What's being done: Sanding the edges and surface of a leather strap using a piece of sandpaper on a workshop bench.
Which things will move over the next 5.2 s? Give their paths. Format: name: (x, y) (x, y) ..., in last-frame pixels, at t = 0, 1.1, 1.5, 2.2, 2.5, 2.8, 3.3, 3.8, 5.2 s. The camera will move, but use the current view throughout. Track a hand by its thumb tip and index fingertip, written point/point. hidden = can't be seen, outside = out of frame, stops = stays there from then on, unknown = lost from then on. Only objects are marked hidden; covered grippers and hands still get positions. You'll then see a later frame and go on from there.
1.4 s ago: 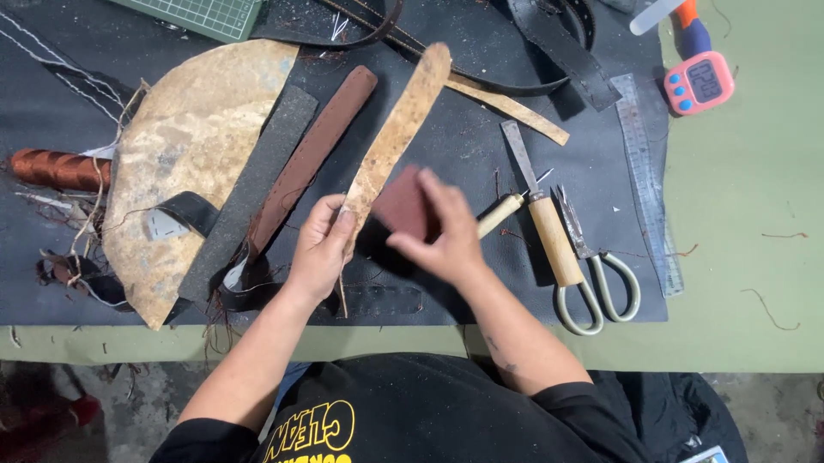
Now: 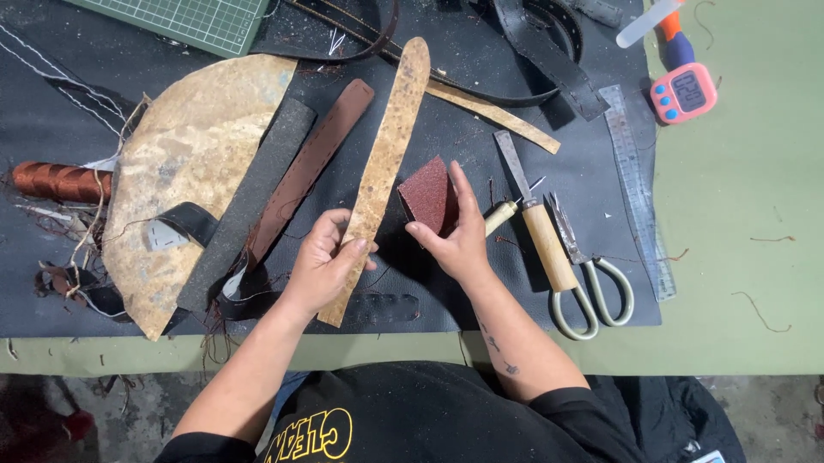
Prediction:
tan mottled leather strap: (379, 181) (366, 236) (363, 236) (372, 235) stops
reddish-brown sandpaper: (429, 197) (380, 235) (382, 232) (421, 200) (414, 207) (391, 229) (403, 225) (423, 208) (427, 207)
left hand: (364, 242)/(360, 219) (361, 268)/(368, 212) (362, 270)/(366, 217) (365, 267)/(360, 238) stops
right hand: (406, 228)/(456, 163) (376, 269)/(384, 206) (375, 269)/(391, 208) (408, 228)/(434, 179) (402, 237)/(423, 183) (384, 264)/(397, 206) (393, 263)/(405, 202) (413, 241)/(432, 187) (419, 241)/(438, 184)

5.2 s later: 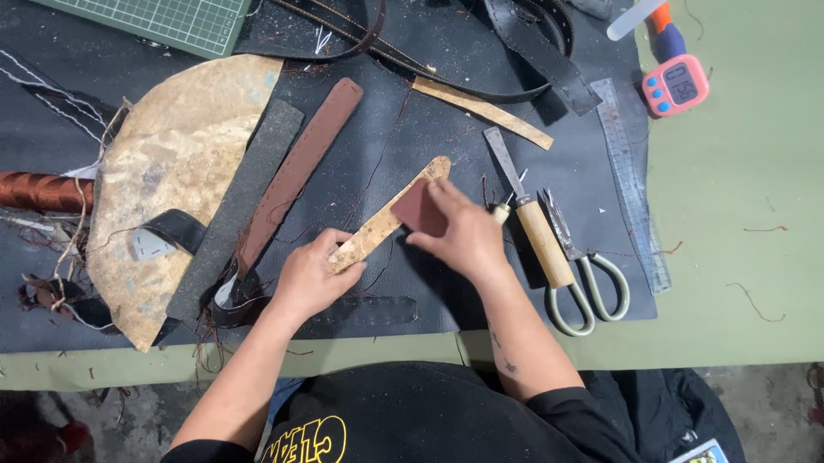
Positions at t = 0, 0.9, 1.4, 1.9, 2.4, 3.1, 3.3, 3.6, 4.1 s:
reddish-brown sandpaper: (420, 208) (406, 218) (420, 206) (421, 204) (417, 206) (388, 235) (419, 206) (417, 211) (415, 213)
right hand: (412, 243)/(430, 185) (398, 252)/(413, 193) (409, 243)/(430, 184) (411, 239)/(435, 181) (406, 241)/(427, 182) (386, 274)/(389, 208) (413, 243)/(429, 182) (411, 246)/(423, 185) (408, 248)/(421, 190)

